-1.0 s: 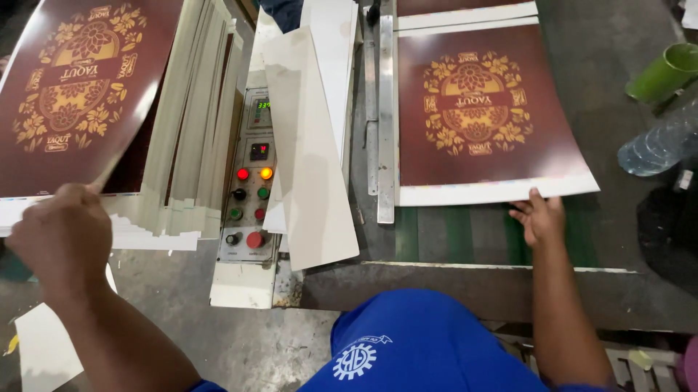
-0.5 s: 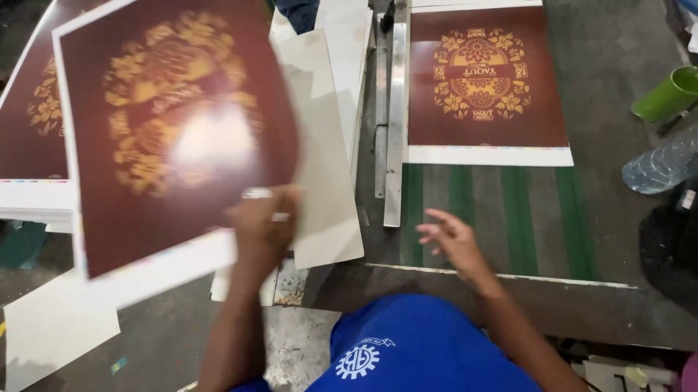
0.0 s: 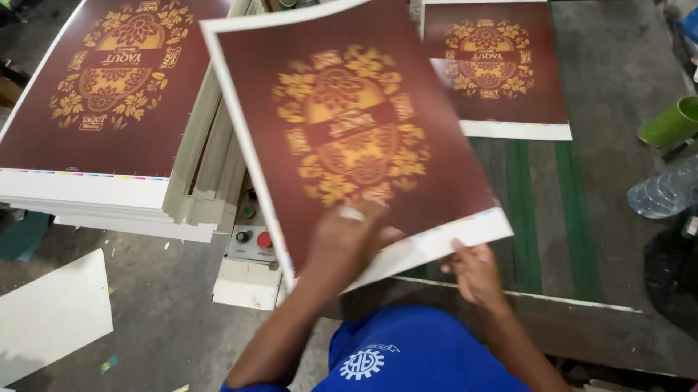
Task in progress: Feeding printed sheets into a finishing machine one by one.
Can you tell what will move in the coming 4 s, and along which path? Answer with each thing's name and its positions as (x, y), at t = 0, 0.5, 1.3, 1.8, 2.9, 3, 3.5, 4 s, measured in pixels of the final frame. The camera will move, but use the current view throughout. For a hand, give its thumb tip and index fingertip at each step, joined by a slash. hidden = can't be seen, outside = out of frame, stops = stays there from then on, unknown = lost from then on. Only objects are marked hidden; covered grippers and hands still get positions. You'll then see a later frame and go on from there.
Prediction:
maroon sheet with gold floral print: (349, 128) (494, 176) (497, 125) (497, 34) (497, 34) (497, 34) (497, 34) hidden
maroon sheet with gold floral print: (120, 65) (120, 65) (128, 62) (288, 146) (499, 171) (508, 167) (497, 117) (499, 73)
maroon sheet with gold floral print: hidden hidden hidden (127, 60) (127, 60) (127, 60) (127, 64) (237, 118)
left hand: (397, 235)/(383, 210) (162, 194)/(117, 192) (128, 187)/(127, 211) (408, 211)/(399, 218) (160, 185)/(133, 190) (159, 186)/(135, 197) (115, 189)/(111, 203) (377, 203)/(367, 215)
right hand: (455, 241)/(451, 238) (557, 295)/(562, 286) (540, 233)/(543, 226) (386, 265)/(377, 246) (558, 285)/(564, 280) (559, 283)/(567, 276) (536, 202)/(538, 197) (400, 247)/(397, 223)

